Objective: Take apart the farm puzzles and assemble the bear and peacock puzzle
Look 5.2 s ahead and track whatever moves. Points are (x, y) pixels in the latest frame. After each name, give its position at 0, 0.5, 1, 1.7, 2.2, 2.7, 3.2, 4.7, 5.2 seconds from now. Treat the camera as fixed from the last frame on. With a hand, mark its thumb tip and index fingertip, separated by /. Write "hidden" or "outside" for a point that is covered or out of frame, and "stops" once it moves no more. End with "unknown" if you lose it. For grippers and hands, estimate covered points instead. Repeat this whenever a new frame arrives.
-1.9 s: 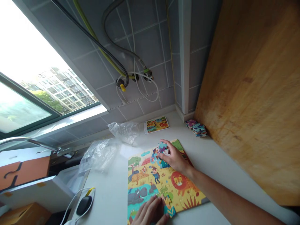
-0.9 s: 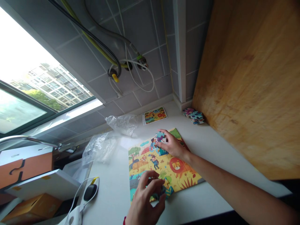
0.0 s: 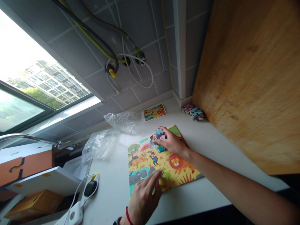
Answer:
stack of blue and pink puzzle pieces: (159, 135) (162, 138) (162, 139) (155, 140) (158, 142) (158, 141) (158, 143) (189, 107) (188, 108)
left hand: (155, 181)/(163, 172) (154, 144)/(160, 136) (155, 146)/(159, 136) (151, 144)/(146, 131) (152, 147)/(147, 132) (154, 148)/(149, 132) (154, 149)/(148, 132) (157, 147)/(159, 144) (156, 148)/(160, 145)
right hand: (155, 140)/(155, 128) (154, 143)/(153, 133) (155, 146)/(153, 132) (156, 144)/(152, 130) (158, 145)/(149, 137) (155, 145)/(151, 138) (156, 145)/(149, 140) (189, 107)/(184, 110) (186, 105)/(179, 105)

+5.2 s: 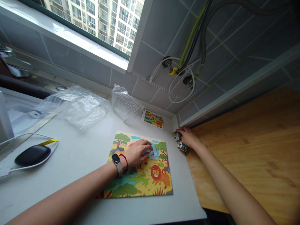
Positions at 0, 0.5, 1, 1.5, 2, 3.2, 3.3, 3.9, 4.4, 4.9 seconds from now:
bunch of green and yellow safari puzzle pieces: hidden hidden hidden hidden hidden (163, 147) (163, 147) (166, 155) (164, 156) (169, 156)
left hand: (147, 153)/(152, 152) (145, 153)/(152, 152) (148, 153)/(152, 153) (151, 162)/(152, 149) (144, 147)/(146, 141) (158, 151)/(161, 145) (158, 151)/(161, 144) (158, 155)/(162, 142) (159, 159)/(162, 145) (159, 159)/(162, 146)
right hand: (183, 135)/(176, 130) (175, 134)/(175, 133) (175, 144)/(172, 143) (175, 156)/(172, 152) (163, 146)/(162, 141) (161, 150)/(163, 142) (162, 150)/(163, 142) (166, 148)/(166, 149) (164, 162)/(164, 152) (168, 155)/(168, 155)

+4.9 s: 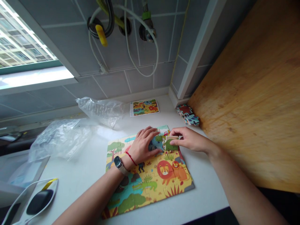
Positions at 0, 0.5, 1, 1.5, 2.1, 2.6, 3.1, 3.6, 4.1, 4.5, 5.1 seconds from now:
bunch of green and yellow safari puzzle pieces: (171, 142) (172, 139) (175, 157) (175, 155) (176, 155) (182, 150) (184, 166) (187, 170) (184, 175) (173, 186) (169, 188)
left hand: (162, 151)/(160, 133) (161, 150)/(160, 138) (162, 150)/(161, 139) (162, 150)/(161, 138) (165, 168)/(165, 136) (165, 168)/(165, 140) (154, 140)/(159, 135) (146, 132)/(151, 126) (148, 133)/(153, 127) (151, 135)/(154, 129) (151, 135)/(155, 130)
right hand: (169, 143)/(171, 141) (170, 138)/(169, 136) (178, 165)/(170, 152) (177, 164)/(171, 156) (172, 163)/(168, 149) (177, 154)/(178, 138) (182, 172)/(182, 156) (185, 178)/(187, 166) (179, 183)/(181, 164) (167, 193)/(173, 172) (160, 193)/(170, 170)

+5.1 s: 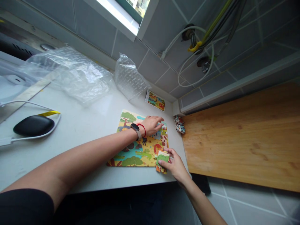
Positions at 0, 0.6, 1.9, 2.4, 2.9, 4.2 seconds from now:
bunch of green and yellow safari puzzle pieces: (163, 161) (162, 151) (170, 137) (158, 119) (154, 122) (152, 126)
left hand: (163, 124)/(164, 122) (162, 122)/(163, 122) (158, 106)/(162, 114) (156, 132)/(152, 114) (153, 128)/(149, 118) (143, 123)/(151, 111)
right hand: (158, 161)/(164, 152) (158, 149)/(161, 140) (169, 136)/(168, 130) (159, 118)/(160, 115) (156, 122)/(156, 118) (150, 128)/(149, 122)

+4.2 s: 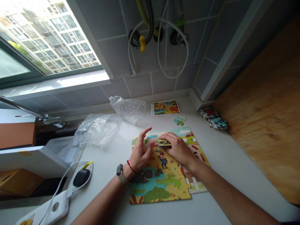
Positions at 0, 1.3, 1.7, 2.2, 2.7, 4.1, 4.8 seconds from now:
yellow safari animal jigsaw puzzle: (158, 173) (158, 173) (158, 173) (158, 173) (158, 173) (162, 180) (161, 181)
bunch of green and yellow safari puzzle pieces: (163, 142) (164, 139) (163, 138) (163, 138) (163, 139) (168, 132) (166, 134)
small bunch of tree-pattern puzzle pieces: (136, 142) (134, 146) (138, 156) (137, 155) (148, 154) (146, 142) (146, 160)
left hand: (149, 144)/(150, 129) (138, 143)/(137, 135) (138, 171)/(145, 146) (137, 164)/(139, 150) (154, 161)/(151, 155) (147, 144)/(146, 139) (151, 179)/(151, 151)
right hand: (162, 145)/(157, 140) (162, 143)/(159, 132) (162, 144)/(159, 132) (162, 144)/(160, 132) (162, 147)/(159, 131) (165, 135)/(169, 132) (163, 138)/(166, 132)

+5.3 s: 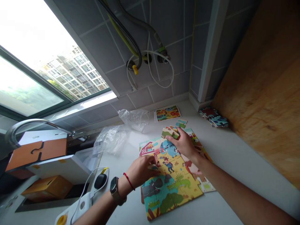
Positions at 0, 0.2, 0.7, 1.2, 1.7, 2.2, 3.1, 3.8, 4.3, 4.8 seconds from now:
yellow safari animal jigsaw puzzle: (167, 182) (169, 189) (169, 185) stops
bunch of green and yellow safari puzzle pieces: (170, 133) (170, 133) (173, 130) (175, 129) (172, 129) (166, 138) (165, 145) (165, 148) (164, 147) (162, 142)
single light blue and green puzzle piece: (181, 123) (181, 123) (181, 123) (181, 123) (181, 123) (181, 123) (181, 123) (181, 123) (181, 123) (165, 135)
small bunch of tree-pattern puzzle pieces: (153, 167) (153, 168) (162, 148) (166, 139) (156, 134) (157, 143) hidden hidden hidden hidden
left hand: (158, 174)/(155, 168) (161, 175)/(156, 168) (168, 159)/(163, 147) (172, 147)/(166, 141) (162, 142)/(155, 140) (163, 145)/(159, 140) (171, 162)/(161, 133) (167, 153)/(165, 145) (167, 153)/(166, 144) (167, 151)/(159, 133)
right hand: (167, 135)/(171, 132) (167, 135)/(171, 133) (169, 132)/(173, 132) (171, 130)/(174, 128) (170, 129)/(173, 123) (166, 138)/(167, 130) (163, 150)/(162, 137) (169, 131)/(169, 127) (176, 125)/(182, 120) (164, 136)/(166, 138)

